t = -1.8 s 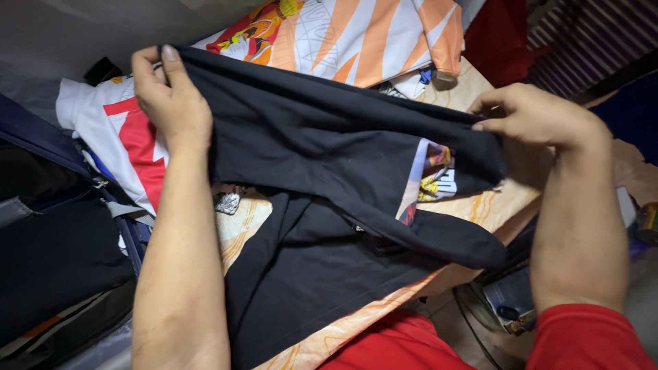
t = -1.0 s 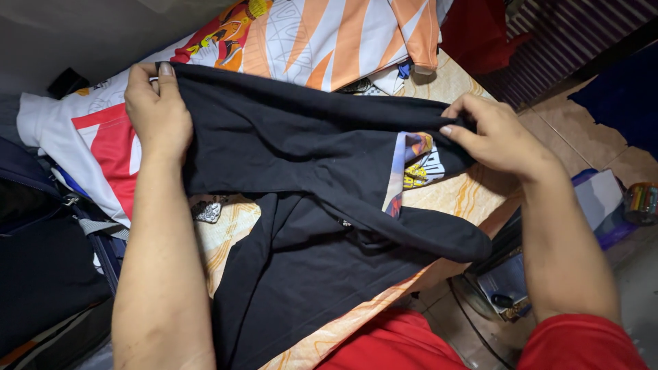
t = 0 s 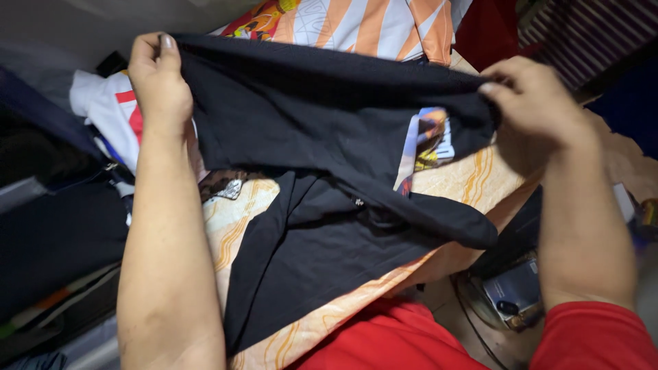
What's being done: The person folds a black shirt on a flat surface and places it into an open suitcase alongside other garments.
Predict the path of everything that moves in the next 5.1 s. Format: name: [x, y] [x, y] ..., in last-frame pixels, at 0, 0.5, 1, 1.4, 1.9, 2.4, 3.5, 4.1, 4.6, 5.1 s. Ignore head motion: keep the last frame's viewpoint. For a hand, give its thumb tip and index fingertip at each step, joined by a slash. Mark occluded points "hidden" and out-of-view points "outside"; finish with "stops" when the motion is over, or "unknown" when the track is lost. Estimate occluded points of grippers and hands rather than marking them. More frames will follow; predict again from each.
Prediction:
black T-shirt with clown print: [329, 159] [342, 161] [348, 170] [353, 166] [371, 161] [344, 189] [298, 191] [343, 147] [355, 132] [352, 133]
left hand: [170, 36]/[178, 42] [154, 37]/[162, 41] [195, 43]/[198, 62] [219, 46]/[219, 56] [254, 59]/[243, 58] [323, 168]/[315, 159] [130, 96]/[130, 93] outside outside [338, 11]/outside
right hand: [486, 89]/[482, 77] [525, 55]/[521, 48] [493, 71]/[492, 69] [487, 69]/[484, 61] [509, 67]/[514, 59] [383, 181]/[378, 170] [493, 134]/[494, 136] [514, 121]/[526, 127] [431, 132]/[460, 94] [412, 151]/[448, 97]

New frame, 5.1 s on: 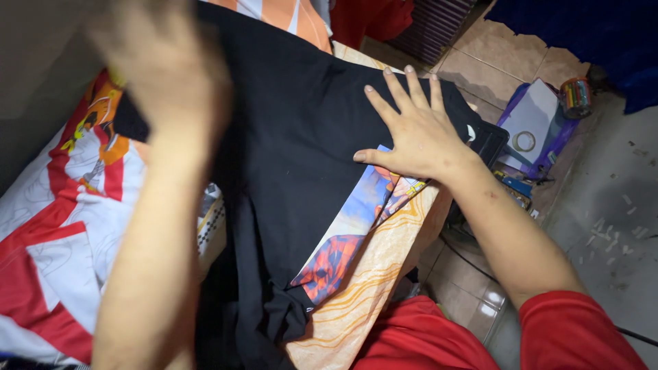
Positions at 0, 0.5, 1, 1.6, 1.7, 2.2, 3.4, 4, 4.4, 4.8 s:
black T-shirt with clown print: [288, 170] [284, 162] [306, 167] [297, 211] [292, 239] [246, 290] [224, 322] outside [205, 299] [213, 291]
left hand: [206, 45]/[184, 6] [259, 60]/[220, 4] [297, 133]/[267, 85] outside outside outside outside outside outside outside
right hand: [358, 159]/[370, 87] [340, 129]/[359, 73] [345, 130]/[359, 64] [297, 289]/[265, 276] [296, 329]/[264, 341] outside outside outside outside [73, 365]/outside

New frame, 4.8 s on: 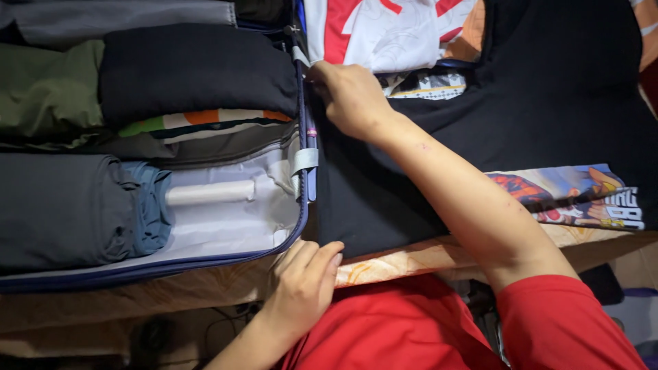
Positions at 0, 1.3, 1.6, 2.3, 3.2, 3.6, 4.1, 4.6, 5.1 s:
black T-shirt with clown print: [493, 134] [495, 150] [486, 148] [487, 149] [497, 158] [488, 155] [482, 155] [476, 156] [481, 165]
left hand: [337, 258]/[338, 245] [319, 258]/[324, 229] [324, 269]/[327, 229] [404, 152]/[400, 122] [372, 122]/[370, 108] [353, 114]/[355, 104] [365, 111]/[356, 104] [385, 120]/[357, 90] [405, 146]/[372, 102]
right hand: [322, 89]/[312, 76] [584, 200]/[635, 156] [577, 227]/[632, 164] [617, 112]/[632, 101] [475, 110]/[475, 103] [478, 101]/[481, 97] [487, 106]/[482, 103] [488, 107]/[481, 97] [435, 145]/[441, 95]

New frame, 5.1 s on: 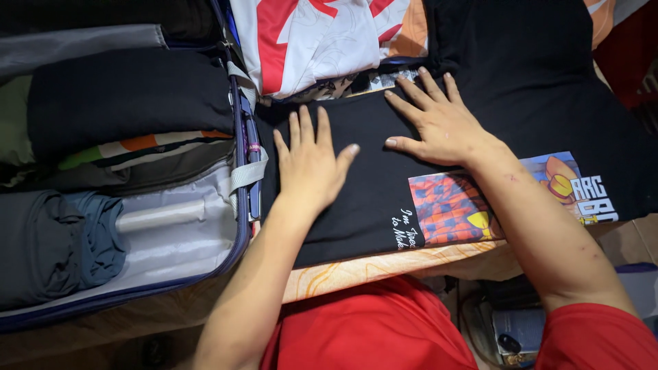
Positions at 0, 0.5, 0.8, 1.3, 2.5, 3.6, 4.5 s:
black T-shirt with clown print: [437, 159] [426, 162] [426, 162] [420, 149] [458, 147] [466, 151] [462, 138]
left hand: [356, 148]/[319, 108] [304, 269]/[280, 226] [270, 284]/[270, 262] [281, 291]/[269, 272] [447, 141]/[425, 99] [475, 131]/[469, 104] [453, 3]/outside
right hand: [388, 144]/[390, 93] [386, 145]/[386, 92] [379, 144]/[379, 92] [273, 159]/[258, 123] [596, 142]/[631, 118] [558, 77]/[596, 35] [502, 20]/outside

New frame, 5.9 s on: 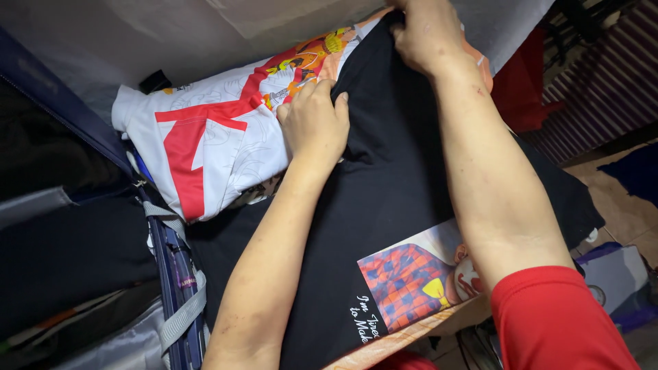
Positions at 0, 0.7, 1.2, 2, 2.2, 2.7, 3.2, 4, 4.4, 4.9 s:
black T-shirt with clown print: [391, 195] [394, 219] [396, 211] [387, 209] [386, 218] stops
left hand: [344, 96]/[331, 86] [394, 184]/[393, 176] [401, 227]/[399, 216] [406, 201]/[370, 146] [405, 200]/[370, 147] [406, 201]/[375, 150] [402, 198]/[380, 152] [408, 211]/[380, 153] stops
right hand: [398, 27]/[391, 3] [511, 156]/[509, 146] [505, 213]/[505, 200] [426, 150]/[459, 95] [427, 151]/[458, 98] [413, 173]/[433, 123] [410, 184]/[432, 132] [402, 202]/[413, 141] [418, 167]/[438, 126] [413, 179]/[430, 132]

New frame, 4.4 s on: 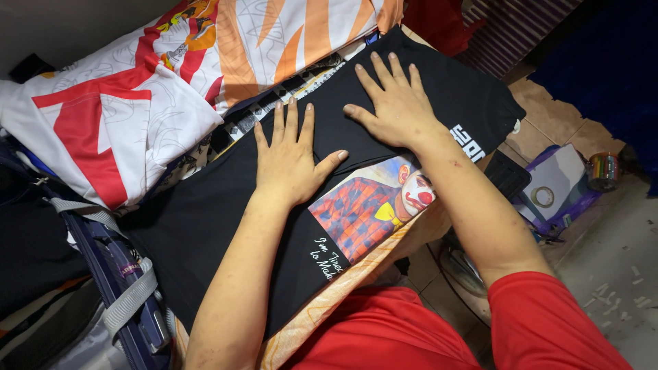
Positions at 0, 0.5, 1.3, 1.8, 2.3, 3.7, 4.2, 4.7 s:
black T-shirt with clown print: [331, 175] [331, 175] [319, 172] [318, 181] [288, 200] [284, 193] [276, 199] [273, 196]
left hand: [345, 155]/[307, 105] [345, 155]/[307, 105] [369, 167]/[355, 125] [371, 165]/[357, 125] [357, 152]/[354, 138] [351, 119]/[324, 81] [381, 197]/[348, 140] [383, 210]/[359, 151]
right hand: [348, 110]/[359, 66] [346, 124]/[352, 73] [459, 79]/[480, 61] [471, 81]/[480, 66] [372, 145]/[368, 125] [386, 190]/[388, 132] [326, 107]/[321, 69] [331, 107]/[327, 65]

